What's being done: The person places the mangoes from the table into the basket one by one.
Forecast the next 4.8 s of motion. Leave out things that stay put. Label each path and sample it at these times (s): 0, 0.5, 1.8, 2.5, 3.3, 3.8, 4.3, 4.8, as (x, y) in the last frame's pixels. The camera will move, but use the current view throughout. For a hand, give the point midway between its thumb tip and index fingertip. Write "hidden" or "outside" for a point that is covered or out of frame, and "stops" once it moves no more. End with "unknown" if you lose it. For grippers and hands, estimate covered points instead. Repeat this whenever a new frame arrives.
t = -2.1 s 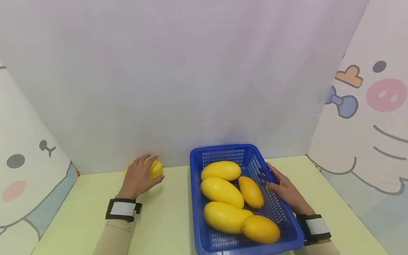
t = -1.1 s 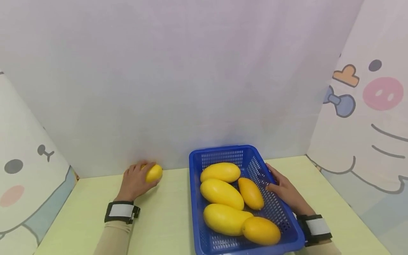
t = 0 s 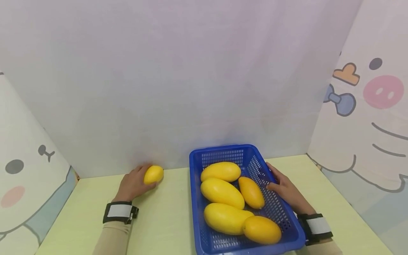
large yellow mango: (149, 175) (150, 173) (156, 165) (162, 167) (170, 172) (183, 178) (192, 185) (201, 190)
left hand: (157, 175) (159, 171) (166, 162) (172, 163) (181, 169) (194, 176) (203, 181) (212, 186)

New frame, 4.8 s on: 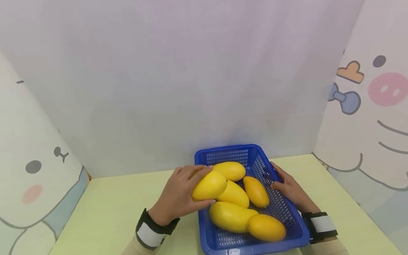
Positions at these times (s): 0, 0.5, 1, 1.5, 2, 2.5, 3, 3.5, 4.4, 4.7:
large yellow mango: (205, 187) (215, 185) (226, 188) (240, 193) (249, 194) (257, 195) (255, 197) stops
left hand: (216, 184) (226, 183) (237, 186) (251, 191) (260, 192) (270, 194) (267, 196) (267, 196) (269, 198) (270, 198)

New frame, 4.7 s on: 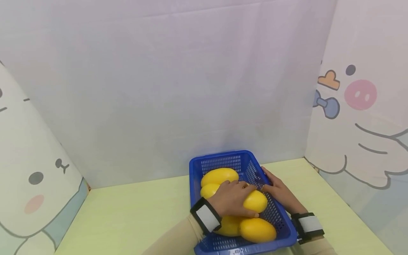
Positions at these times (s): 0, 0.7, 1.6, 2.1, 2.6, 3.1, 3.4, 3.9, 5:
left hand: (260, 200) (261, 201) (262, 202) (262, 200) (262, 198) (253, 196) (244, 194) (225, 190) (203, 184)

